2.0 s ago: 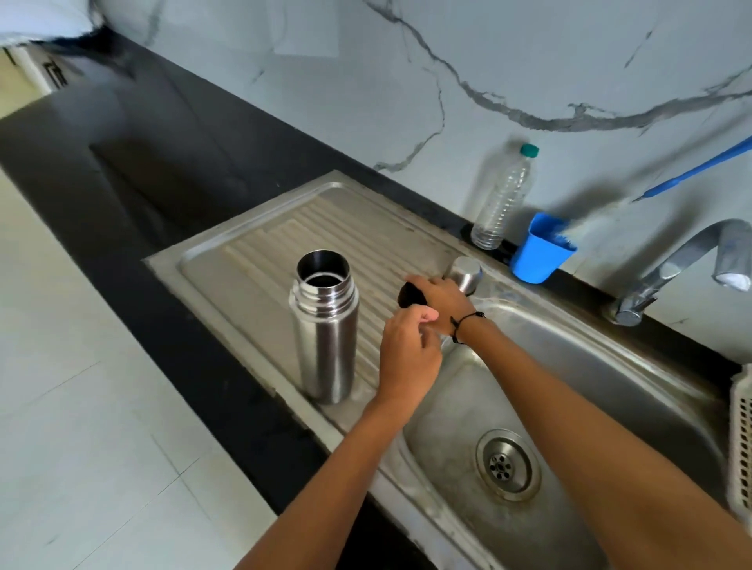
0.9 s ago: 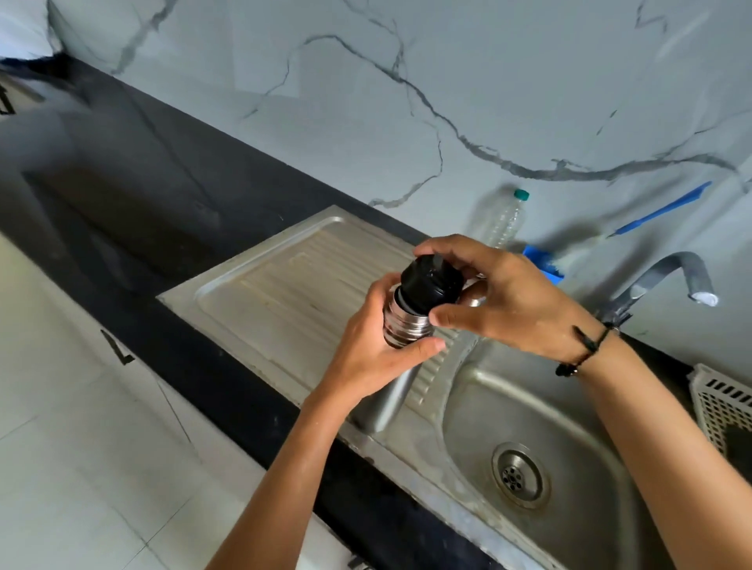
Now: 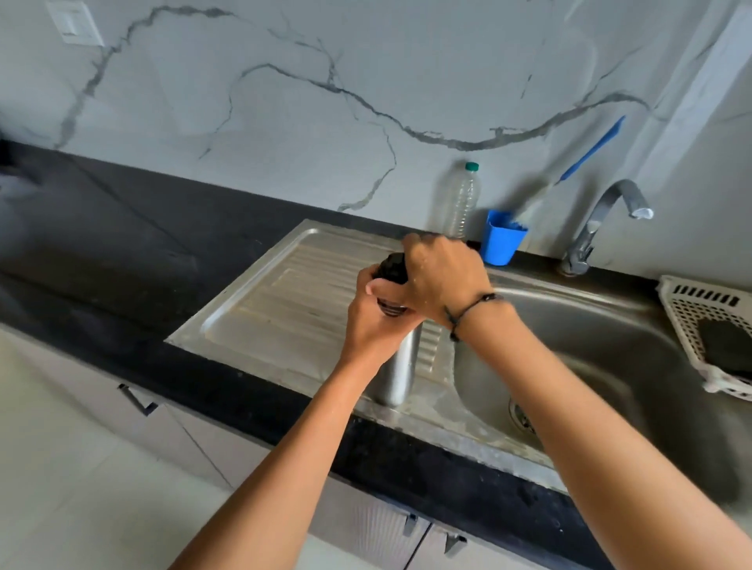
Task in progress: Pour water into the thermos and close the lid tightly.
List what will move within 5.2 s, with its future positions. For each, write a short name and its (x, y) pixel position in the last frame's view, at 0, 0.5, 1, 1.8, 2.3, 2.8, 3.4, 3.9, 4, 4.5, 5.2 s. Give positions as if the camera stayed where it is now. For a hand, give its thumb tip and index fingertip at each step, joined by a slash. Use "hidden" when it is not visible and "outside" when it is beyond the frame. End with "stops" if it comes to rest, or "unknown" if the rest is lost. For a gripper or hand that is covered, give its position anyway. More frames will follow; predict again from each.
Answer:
stainless steel thermos body: (398, 350) (386, 352) (377, 338) (366, 347) (364, 344) (372, 344) (384, 349) (409, 336) (416, 335) (424, 337) (407, 346)
steel thermos cup lid: (451, 271) (451, 271) (451, 271) (451, 271) (451, 271) (451, 271) hidden hidden hidden hidden (427, 235)
left hand: (437, 304)/(403, 277) (432, 308)/(396, 265) (433, 305)/(397, 266) (427, 306)/(400, 272) (418, 307)/(398, 274) (425, 300)/(407, 275) (421, 318)/(412, 292) (428, 306)/(410, 272) stops
right hand: (367, 282)/(411, 257) (408, 288)/(361, 265) (388, 286)/(366, 247) (367, 264)/(405, 270) (356, 273)/(387, 257) (373, 249)/(399, 266) (372, 272)/(385, 268) (418, 227)/(419, 265) (427, 265)/(436, 265) (449, 277)/(439, 260) (425, 238)/(423, 217)

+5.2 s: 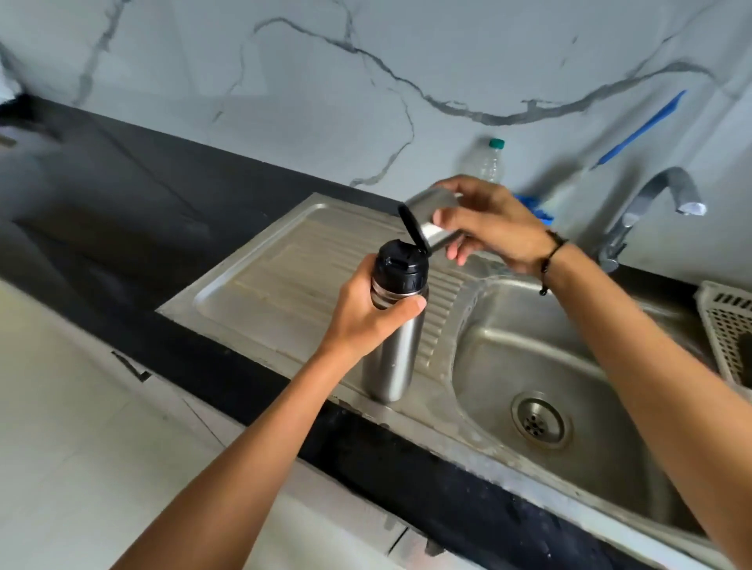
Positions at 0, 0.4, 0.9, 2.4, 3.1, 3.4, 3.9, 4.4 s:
stainless steel thermos body: (394, 344) (381, 349) (380, 351) (384, 352) (383, 350) (388, 353) (388, 348) (395, 354)
steel thermos cup lid: (431, 219) (392, 267) (385, 271) (403, 280) (388, 274) (387, 270) (400, 271) (396, 267)
left hand: (422, 299)/(408, 266) (422, 310)/(402, 268) (425, 322)/(402, 266) (422, 321)/(400, 263) (415, 332)/(412, 279) (428, 327)/(407, 277) (419, 338)/(410, 274) (429, 329)/(406, 289)
right hand: (426, 223)/(428, 198) (399, 287)/(365, 234) (349, 263)/(426, 254) (418, 283)/(384, 256) (362, 271)/(354, 258) (362, 257)/(357, 252) (377, 295)/(364, 245) (371, 266)/(367, 245)

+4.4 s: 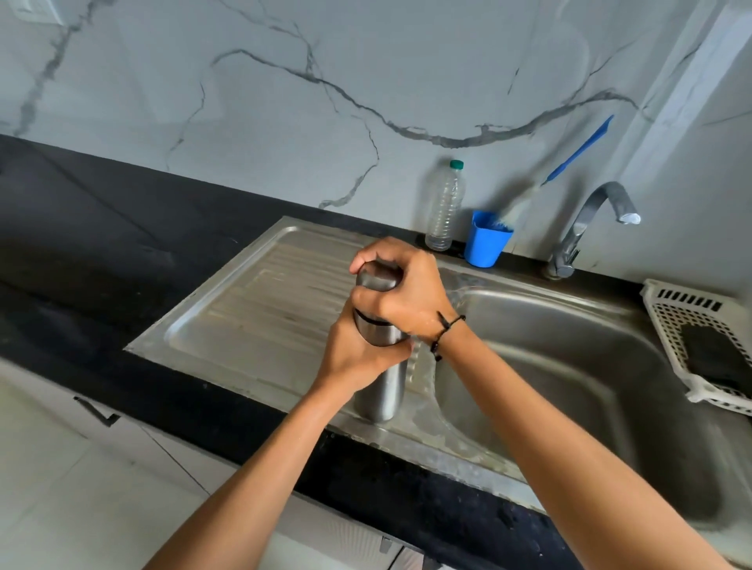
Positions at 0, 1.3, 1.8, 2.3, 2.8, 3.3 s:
stainless steel thermos body: (380, 373) (397, 216) (396, 207) (392, 219) (389, 224) (387, 227)
steel thermos cup lid: (377, 289) (413, 158) (410, 159) (405, 171) (401, 182) (400, 184)
left hand: (411, 345)/(386, 308) (424, 197)/(405, 170) (415, 183)/(403, 170) (411, 197)/(397, 177) (406, 205)/(391, 182) (404, 209)/(389, 186)
right hand: (353, 290)/(347, 270) (380, 237)/(407, 216) (382, 221)/(410, 211) (377, 233)/(407, 221) (373, 238)/(403, 226) (373, 242)/(404, 228)

